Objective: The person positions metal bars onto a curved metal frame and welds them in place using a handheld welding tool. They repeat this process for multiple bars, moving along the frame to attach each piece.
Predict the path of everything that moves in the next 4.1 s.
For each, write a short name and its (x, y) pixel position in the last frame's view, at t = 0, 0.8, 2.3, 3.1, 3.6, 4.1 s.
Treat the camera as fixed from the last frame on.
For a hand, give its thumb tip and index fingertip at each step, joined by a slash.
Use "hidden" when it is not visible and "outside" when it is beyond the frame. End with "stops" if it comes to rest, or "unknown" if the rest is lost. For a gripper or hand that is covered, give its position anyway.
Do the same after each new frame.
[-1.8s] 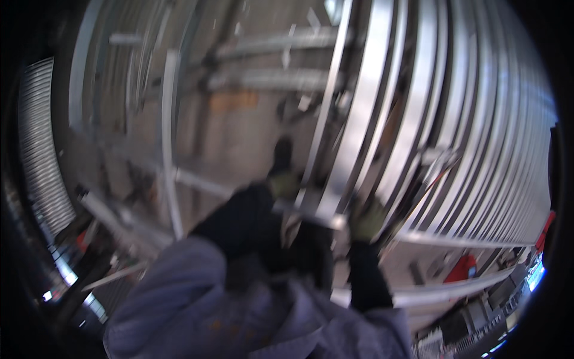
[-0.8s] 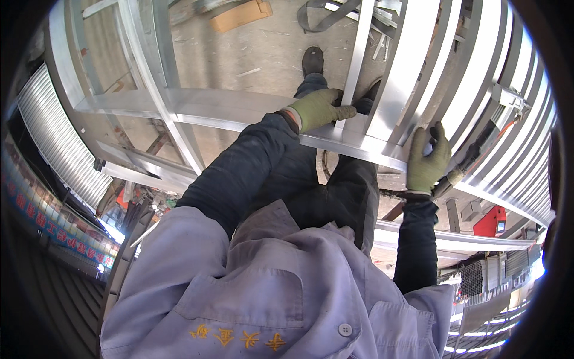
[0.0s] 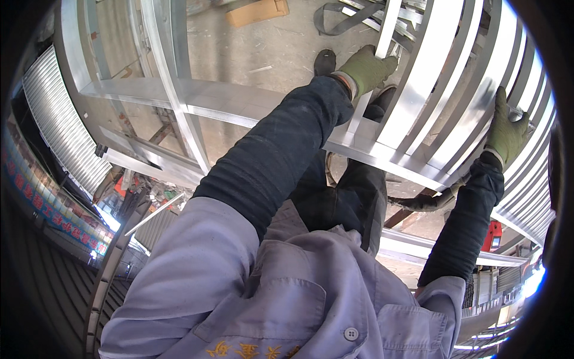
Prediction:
handheld welding gun: (518, 117) (507, 113) (426, 140) (412, 141) stops
narrow metal bar: (388, 31) outside (382, 40) (383, 31) (386, 34) (386, 34)
left hand: (399, 59)/(377, 64) (366, 55)/(360, 61) (388, 59)/(379, 69) (382, 64)/(370, 56) (387, 60)/(375, 59) (386, 60)/(375, 60)
right hand: (494, 89)/(520, 110) (486, 96)/(507, 121) (465, 142)/(432, 152) (438, 143)/(426, 155) (441, 140)/(431, 149) (443, 138)/(430, 148)

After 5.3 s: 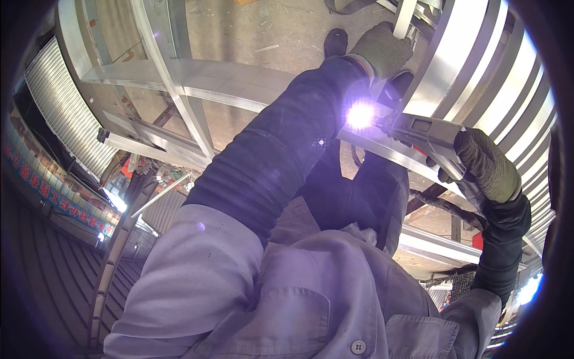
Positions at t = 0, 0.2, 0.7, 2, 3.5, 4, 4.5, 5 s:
handheld welding gun: (430, 133) (431, 134) (433, 135) (548, 141) (530, 121) stops
narrow metal bar: (166, 76) (166, 76) (166, 76) (166, 76) (164, 139) (196, 110) (157, 112) (141, 125)
left hand: (404, 53)/(389, 37) (405, 53)/(391, 37) (406, 51)/(391, 36) (294, 60)/(282, 59) (218, 128)/(207, 116) (224, 109)/(218, 105) (182, 66)/(177, 64) (151, 78)/(151, 74)
right hand: (461, 134)/(444, 149) (462, 135)/(442, 150) (464, 139)/(445, 144) (540, 149)/(549, 143) (394, 134)/(420, 118) (430, 166)/(451, 146) (412, 156)/(415, 157) (320, 120)/(328, 120)

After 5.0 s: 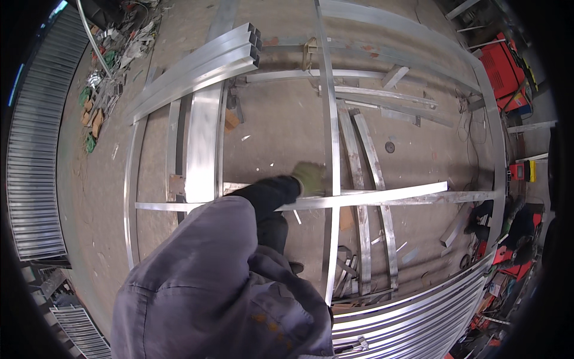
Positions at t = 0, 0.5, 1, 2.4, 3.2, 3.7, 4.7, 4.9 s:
wide metal bar: hidden (209, 67) (180, 119) (190, 171) (273, 198) (391, 226) (399, 324) (404, 322)
left hand: (326, 183)/(322, 169) (265, 51)/(244, 52) (238, 119)/(232, 121) (171, 155)/(181, 148) (283, 203)/(295, 216) (354, 291)/(350, 286) (367, 330)/(362, 327) (385, 320)/(378, 319)
right hand: (321, 308)/(318, 308) (310, 307)/(312, 307) (319, 232)/(329, 224) (237, 203)/(245, 184) (355, 300)/(351, 299) (291, 341)/(278, 336) (283, 351)/(274, 342) (307, 350)/(295, 341)

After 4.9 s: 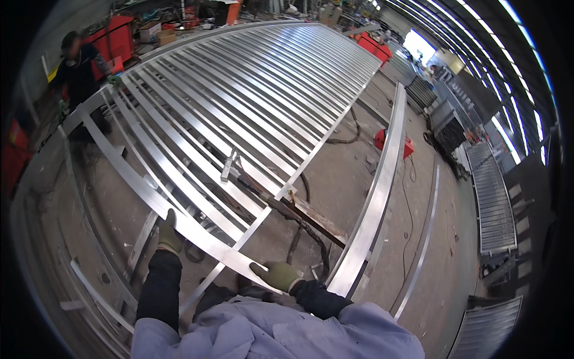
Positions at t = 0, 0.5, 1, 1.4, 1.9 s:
wide metal bar: (152, 199) (132, 188) (150, 209) (174, 241) (197, 242)
left hand: (173, 210)/(182, 209) (145, 200)/(152, 198) (167, 228)/(180, 230) (177, 242)/(185, 247) (198, 240)/(204, 244)
right hand: (255, 267)/(264, 270) (209, 263)/(224, 268) (188, 245)/(196, 239) (202, 241)/(209, 224) (214, 252)/(216, 245)

